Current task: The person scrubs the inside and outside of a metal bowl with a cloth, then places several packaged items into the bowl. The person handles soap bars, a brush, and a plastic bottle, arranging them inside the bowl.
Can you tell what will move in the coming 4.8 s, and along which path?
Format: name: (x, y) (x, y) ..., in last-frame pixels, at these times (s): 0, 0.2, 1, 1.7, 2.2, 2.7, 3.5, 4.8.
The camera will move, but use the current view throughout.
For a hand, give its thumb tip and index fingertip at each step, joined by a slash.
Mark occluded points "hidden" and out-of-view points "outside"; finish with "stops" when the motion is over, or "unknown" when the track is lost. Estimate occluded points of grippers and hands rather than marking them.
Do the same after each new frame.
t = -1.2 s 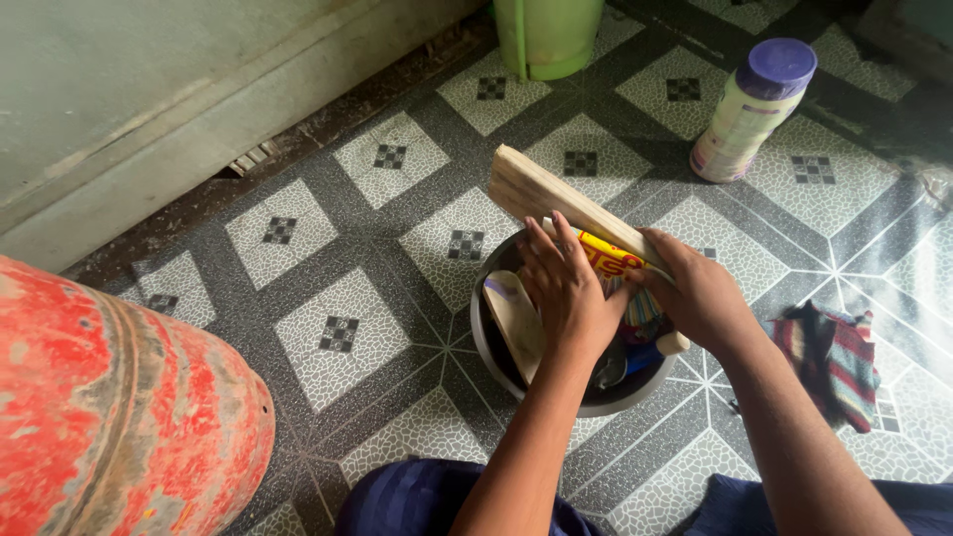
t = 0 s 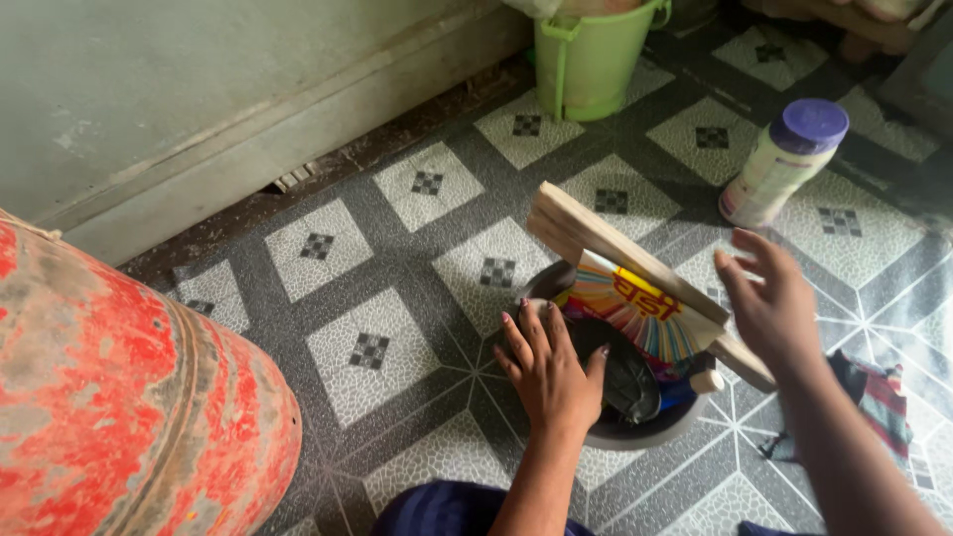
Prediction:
plastic bottle with purple lid: (780, 165) (780, 165) (798, 192) (838, 333) (879, 245) (690, 273) (588, 336) (598, 346)
left hand: (602, 351)/(547, 304) (601, 341)/(543, 297) (588, 323)/(525, 288) (595, 325)/(532, 292) (666, 366)/(592, 290) (677, 375)/(619, 297) (532, 336)/(525, 313) (556, 337)/(524, 327)
right hand: (713, 262)/(733, 234) (736, 208)/(793, 165) (804, 217)/(879, 183) (829, 334)/(917, 276) (811, 328)/(881, 240) (651, 364)/(726, 242) (595, 406)/(638, 328) (676, 308)/(664, 275)

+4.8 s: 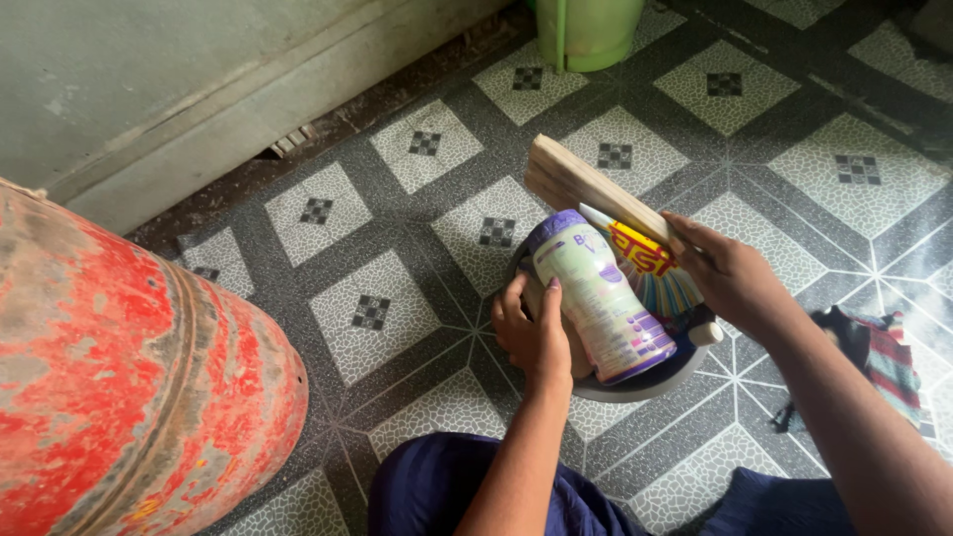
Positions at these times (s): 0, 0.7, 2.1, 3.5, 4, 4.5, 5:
plastic bottle with purple lid: (599, 295) (590, 274) stops
wooden washing bat: (625, 208) (659, 222) (672, 225) (658, 218) (659, 222) (659, 222) (686, 230)
round metal bowl: (608, 317) (599, 294) (606, 296) (603, 296) (602, 295) (603, 299) (615, 302)
left hand: (556, 286)/(525, 279) (524, 258)/(507, 243) (551, 268)/(526, 247) (505, 272)/(500, 273) (505, 272)/(504, 273) (515, 269)/(509, 255) (531, 279)/(530, 279)
right hand: (677, 253)/(665, 222) (681, 345)/(685, 215) (676, 322)/(672, 213) (685, 240)/(677, 237) (683, 245)/(692, 227) (678, 253)/(675, 262) (703, 257)/(698, 268)

